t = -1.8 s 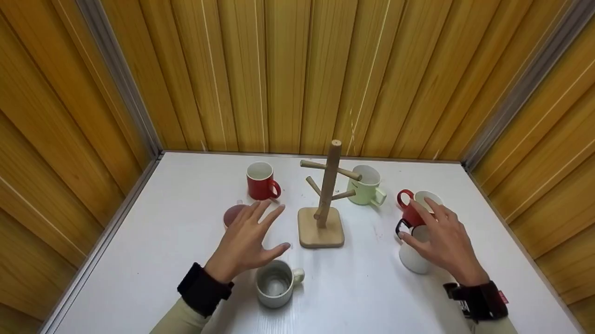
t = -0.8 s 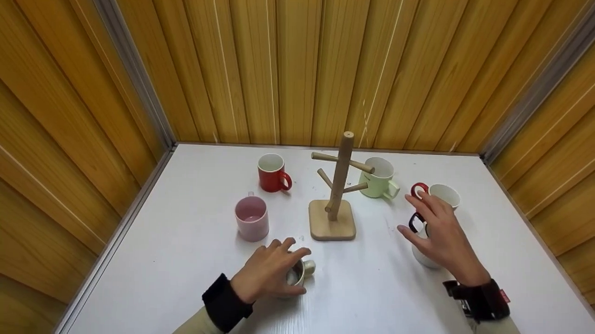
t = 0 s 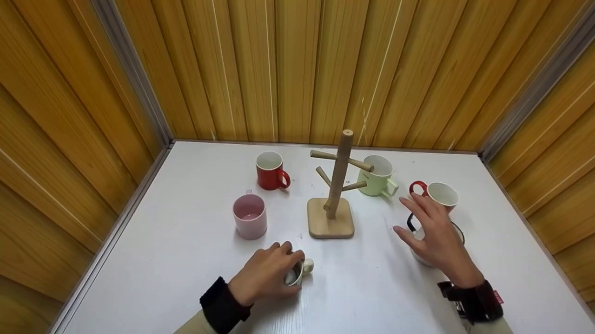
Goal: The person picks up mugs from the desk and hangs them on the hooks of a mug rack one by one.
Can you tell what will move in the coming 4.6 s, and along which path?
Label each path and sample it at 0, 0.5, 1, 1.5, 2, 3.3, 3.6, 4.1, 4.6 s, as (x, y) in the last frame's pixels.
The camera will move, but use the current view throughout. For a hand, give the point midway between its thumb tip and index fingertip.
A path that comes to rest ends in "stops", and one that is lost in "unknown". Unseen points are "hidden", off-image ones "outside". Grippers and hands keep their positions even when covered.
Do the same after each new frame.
cream ribbed mug: (292, 274) (293, 274) (300, 269) (318, 263) (324, 257) (329, 256) (332, 255) stops
left hand: (305, 278) (306, 278) (317, 274) (331, 265) (337, 261) (339, 252) stops
right hand: (404, 218) (400, 220) (395, 224) (382, 229) (370, 235) (356, 243) (352, 246) stops

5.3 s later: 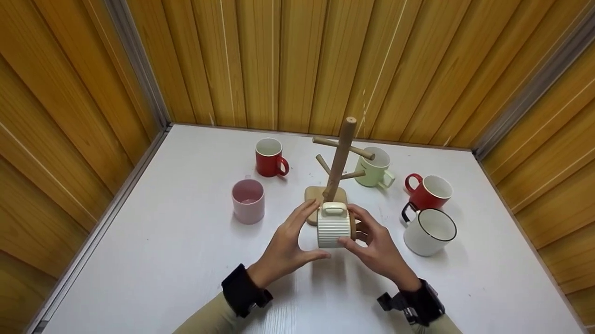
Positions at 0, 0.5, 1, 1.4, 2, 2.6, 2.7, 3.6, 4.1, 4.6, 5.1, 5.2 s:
cream ribbed mug: (334, 228) (331, 226) (328, 222) (327, 220) (326, 216) (325, 213) (325, 212) (324, 210) (324, 208) stops
left hand: (330, 232) (329, 230) (327, 226) (325, 225) (328, 222) (327, 220) (327, 219) (325, 215) (324, 213) (325, 211) stops
right hand: (346, 225) (342, 224) (343, 221) (342, 219) (342, 216) (341, 212) (341, 212) (339, 210) (340, 208) (340, 205) stops

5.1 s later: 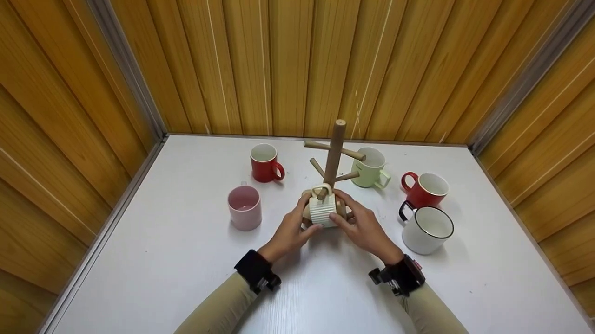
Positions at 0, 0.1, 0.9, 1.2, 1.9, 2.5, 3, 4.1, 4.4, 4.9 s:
left hand: (323, 211) (323, 211) (323, 211) (323, 210) (321, 209) (320, 209) (320, 209) (321, 209) (321, 207) (328, 192)

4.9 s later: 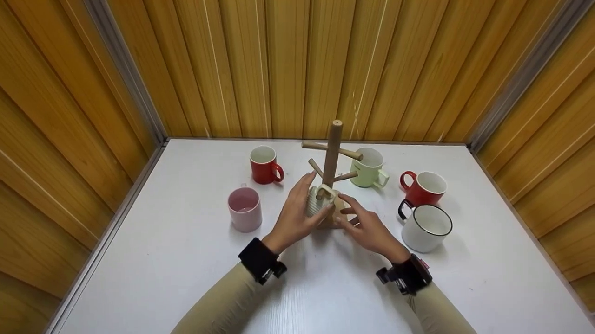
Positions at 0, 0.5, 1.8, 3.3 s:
right hand: (341, 210) (349, 210) (352, 175) (351, 179)

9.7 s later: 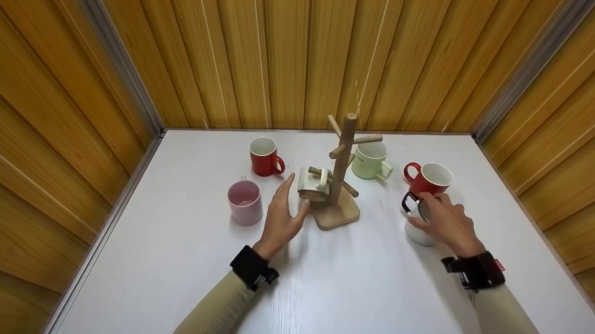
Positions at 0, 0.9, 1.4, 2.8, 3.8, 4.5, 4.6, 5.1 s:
white ribbed mug with black handle: (423, 224) (421, 223) (418, 217) (378, 218) (366, 222) (357, 223) (356, 223) (351, 223)
left hand: (306, 191) (308, 196) (309, 198) (358, 219) (359, 225) (353, 224) (352, 224) (348, 223)
right hand: (418, 212) (420, 212) (419, 203) (390, 206) (381, 213) (370, 217) (368, 217) (363, 216)

